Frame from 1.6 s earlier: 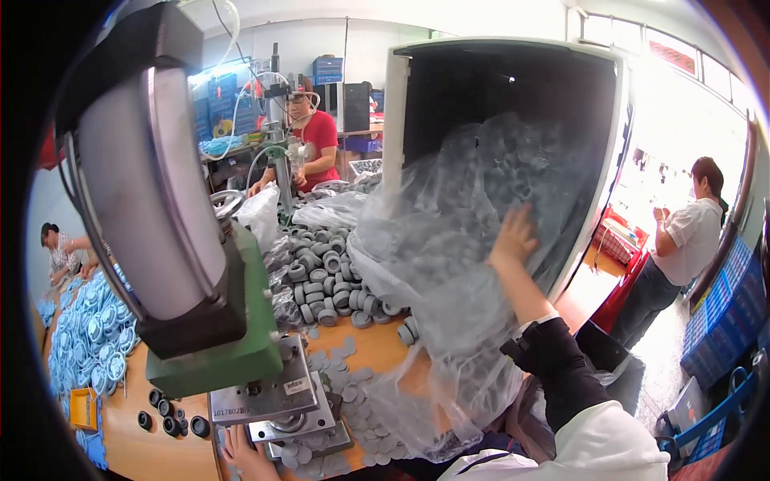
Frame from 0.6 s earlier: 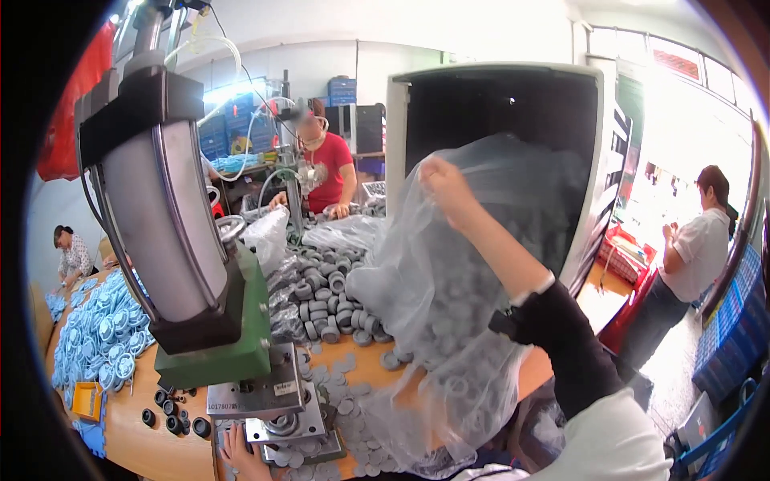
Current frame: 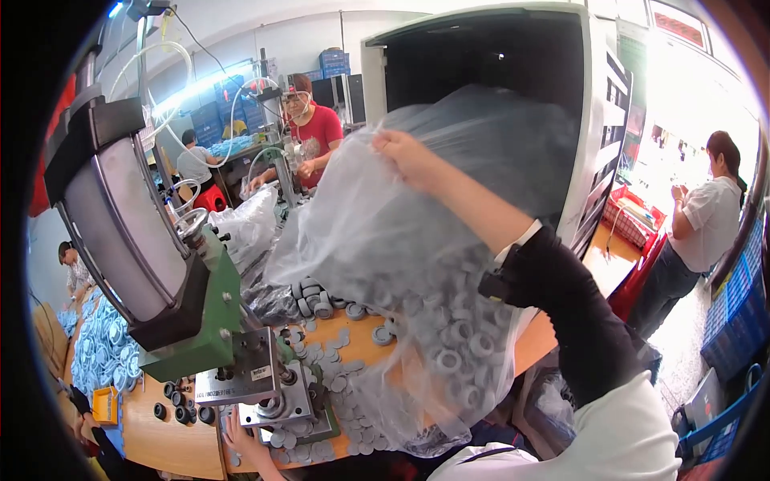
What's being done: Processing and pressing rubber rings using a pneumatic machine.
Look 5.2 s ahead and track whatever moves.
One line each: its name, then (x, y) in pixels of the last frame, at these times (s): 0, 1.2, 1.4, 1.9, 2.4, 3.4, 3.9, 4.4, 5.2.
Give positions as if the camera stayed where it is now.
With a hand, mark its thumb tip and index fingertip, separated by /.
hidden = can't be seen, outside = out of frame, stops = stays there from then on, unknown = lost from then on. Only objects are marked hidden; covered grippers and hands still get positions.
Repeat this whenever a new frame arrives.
large translucent plastic bag of rings: (427, 228) (411, 269) (433, 260) (458, 242) (427, 253) stops
gray rubber ring: (269, 406) (269, 406) (269, 406) (269, 406) (269, 406) (269, 406) (269, 406) (261, 404) outside
gray rubber ring: hidden hidden hidden hidden (365, 326) (362, 351) (344, 398) (340, 401) (288, 407)
left hand: (253, 430)/(237, 415) (231, 430)/(222, 420) (232, 437)/(226, 428) (335, 463)/(334, 456) (477, 401)/(466, 372) (348, 404)/(333, 392) (282, 416)/(248, 410) (274, 388)/(257, 389) outside
right hand: (368, 135)/(366, 148) (409, 178)/(416, 162) (353, 355)/(334, 333) (459, 253)/(458, 242) (371, 347)/(365, 329) (358, 367)/(338, 341) (337, 424)/(313, 389) (323, 421)/(312, 384) (279, 415)/(274, 386)

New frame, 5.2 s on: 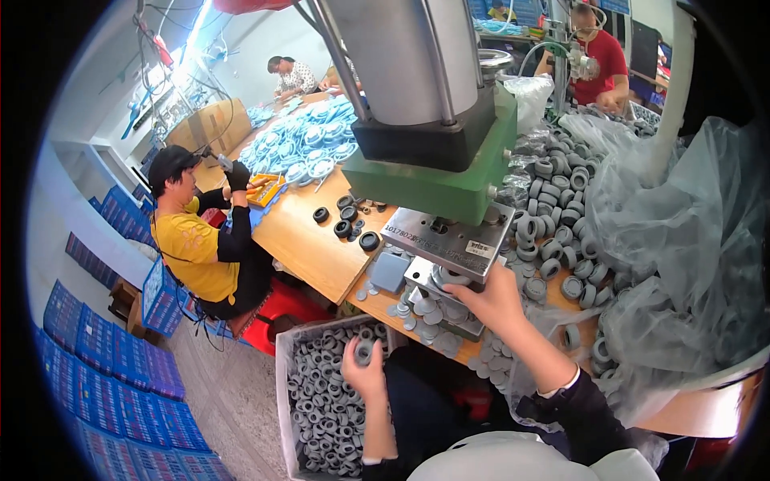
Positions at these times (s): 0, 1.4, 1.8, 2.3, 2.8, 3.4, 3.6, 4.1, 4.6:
gray rubber ring: (454, 279) (427, 295) (408, 312) (385, 332) (361, 352) hidden hidden hidden hidden
gray rubber ring: hidden (570, 339) (571, 332) (528, 324) (464, 289) (439, 284) (439, 284) (440, 281) (442, 277)
gray rubber ring: hidden hidden hidden hidden hidden hidden (569, 288) (568, 288) (515, 307)
left hand: (378, 345)/(357, 342) (390, 276)/(395, 268) (394, 279)/(397, 272) (476, 260)/(460, 249) (377, 344)/(352, 339) (396, 271)/(396, 265) (407, 268)/(405, 261) (402, 276)/(391, 257) (460, 277)/(439, 257)
right hand: (453, 287)/(469, 258) (567, 339)/(582, 315) (560, 343)/(584, 317) (517, 338)/(539, 299) (455, 303)/(473, 275) (487, 314)/(507, 275) (556, 289)/(568, 274) (561, 297)/(574, 270) (507, 327)/(525, 288)

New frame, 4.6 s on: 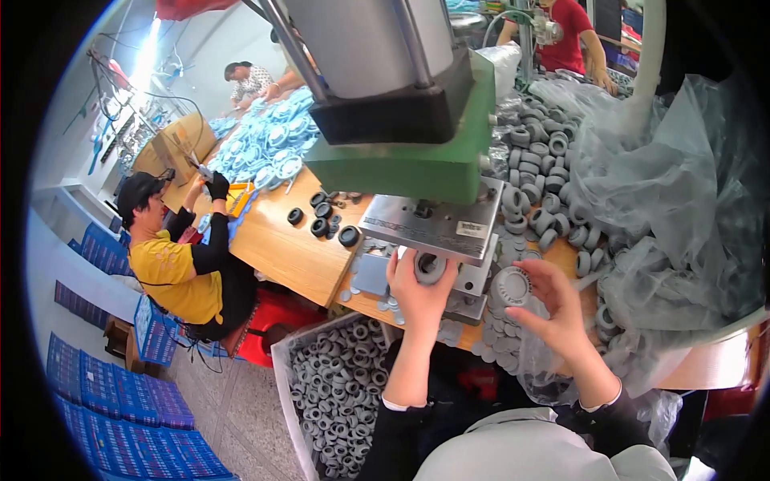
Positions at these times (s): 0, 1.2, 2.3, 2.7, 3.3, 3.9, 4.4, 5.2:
gray rubber ring: (511, 286) (448, 268) (372, 418) hidden hidden hidden hidden hidden
gray rubber ring: hidden (537, 259) (536, 250) (473, 250) (449, 266) (431, 264) (399, 315) hidden
gray rubber ring: hidden hidden hidden hidden hidden (563, 241) (530, 257) (432, 269)
left hand: (449, 263)/(424, 245) (394, 269)/(383, 252) (381, 413)/(364, 414) (365, 342)/(363, 337) (396, 263)/(391, 253) (452, 259)/(429, 235) (412, 306)/(389, 296) (389, 272)/(381, 255)
right hand: (510, 311)/(522, 266) (530, 270)/(537, 244) (514, 289)/(525, 241) (452, 278)/(466, 241) (533, 254)/(540, 231) (556, 241)/(566, 227) (520, 273)/(534, 234) (450, 287)/(462, 256)

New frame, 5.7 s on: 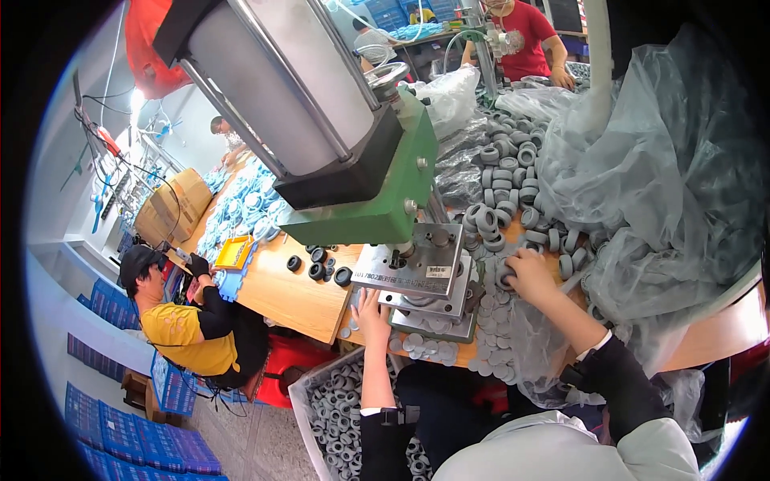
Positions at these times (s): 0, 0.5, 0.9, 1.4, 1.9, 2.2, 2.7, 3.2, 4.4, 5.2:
gray rubber ring: (416, 299) (405, 321) (393, 343) hidden hidden hidden hidden hidden hidden hidden
gray rubber ring: (509, 278) (533, 253) (513, 276) (426, 296) (415, 303) hidden hidden hidden hidden hidden
gray rubber ring: hidden hidden hidden (493, 258) (493, 258) (501, 258) (514, 274) (443, 303) (422, 292) (418, 302)
left hand: (385, 302)/(381, 288) (432, 266)/(415, 257) (405, 331)/(381, 328) (364, 369)/(353, 367) (383, 309)/(375, 292) (382, 306)/(369, 290) (434, 272)/(415, 264) (373, 409)/(336, 420) (394, 401)/(390, 399) (371, 319)/(367, 307)
right hand: (509, 283)/(510, 264) (539, 260)/(537, 248) (507, 302)/(500, 260) (428, 307)/(436, 270) (480, 287)/(487, 260) (501, 268)/(506, 248) (507, 294)/(519, 266) (438, 321)/(448, 276) (406, 292)/(406, 282) (516, 283)/(518, 257)

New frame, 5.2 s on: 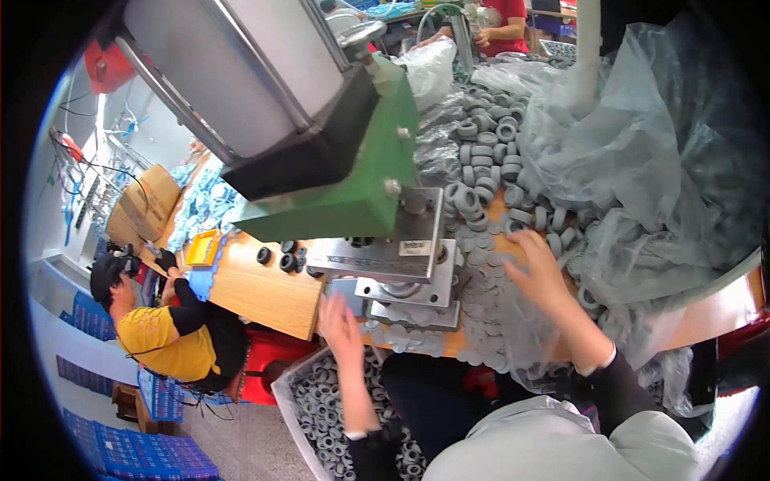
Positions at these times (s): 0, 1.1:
left hand: (352, 309)/(346, 296) (414, 262)/(393, 252)
right hand: (509, 265)/(510, 238) (497, 323)/(498, 271)

